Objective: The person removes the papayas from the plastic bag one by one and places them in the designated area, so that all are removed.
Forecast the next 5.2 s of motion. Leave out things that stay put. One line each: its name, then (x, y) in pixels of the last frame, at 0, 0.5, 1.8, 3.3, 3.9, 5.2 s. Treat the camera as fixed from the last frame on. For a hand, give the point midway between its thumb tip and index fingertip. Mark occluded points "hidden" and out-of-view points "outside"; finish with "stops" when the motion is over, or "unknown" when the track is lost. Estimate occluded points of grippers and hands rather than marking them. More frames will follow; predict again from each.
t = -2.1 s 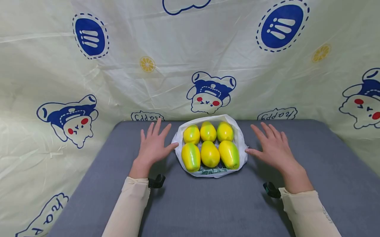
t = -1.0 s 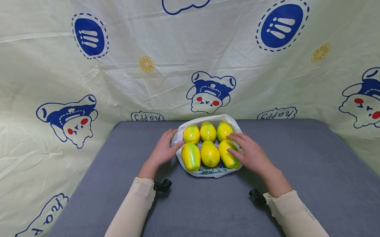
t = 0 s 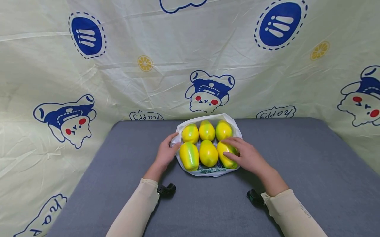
yellow-green papaya: (228, 154) (227, 153) (231, 148) (254, 141) stops
right hand: (228, 147) (227, 149) (233, 145) (259, 134) (262, 134) (243, 130)

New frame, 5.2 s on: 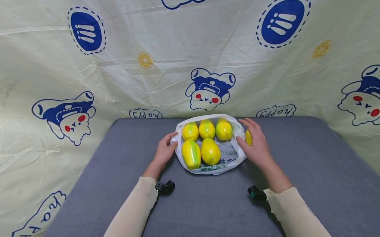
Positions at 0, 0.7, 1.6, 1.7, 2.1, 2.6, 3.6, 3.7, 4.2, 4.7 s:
yellow papaya: (211, 151) (211, 151) (211, 151) (211, 151) (213, 149) (223, 139) (257, 123) (259, 124) (266, 127) (270, 127)
right hand: (244, 128) (214, 147) (213, 153) (213, 153) (216, 151) (226, 139) (261, 122) (263, 121) (270, 123) (276, 122)

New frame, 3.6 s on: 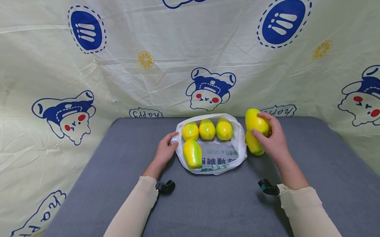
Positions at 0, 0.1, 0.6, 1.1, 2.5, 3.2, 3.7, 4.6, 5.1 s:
yellow papaya: (257, 123) (259, 124) (266, 127) (271, 127) (273, 138) (277, 138) (280, 138) stops
right hand: (261, 122) (264, 121) (270, 123) (276, 122) (277, 133) (283, 129) (272, 120) (206, 141) (197, 148)

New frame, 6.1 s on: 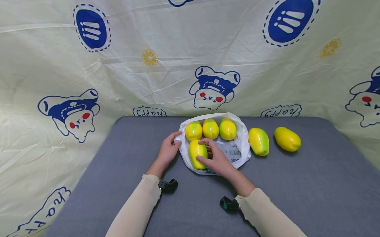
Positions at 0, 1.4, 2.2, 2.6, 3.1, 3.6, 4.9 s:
yellow-green papaya: (198, 155) (222, 157) (247, 163) (262, 161) (279, 158) (280, 161) (280, 162)
right hand: (204, 148) (225, 149) (251, 154) (266, 152) (283, 149) (283, 152) (287, 151)

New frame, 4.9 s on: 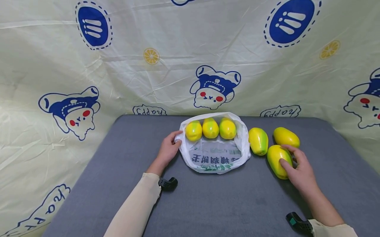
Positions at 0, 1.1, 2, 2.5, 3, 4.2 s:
right hand: (287, 151) (258, 139) (243, 133) (243, 135) (241, 138) (242, 142)

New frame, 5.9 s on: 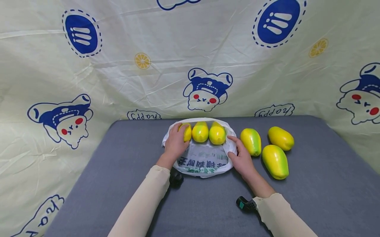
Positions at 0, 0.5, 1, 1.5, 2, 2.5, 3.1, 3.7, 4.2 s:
yellow papaya with green tip: (184, 133) (185, 136) (181, 140) (159, 135) (137, 137) (136, 142) stops
left hand: (195, 133) (194, 136) (189, 141) (167, 135) (145, 136) (142, 141) (142, 141) (143, 138) (154, 126)

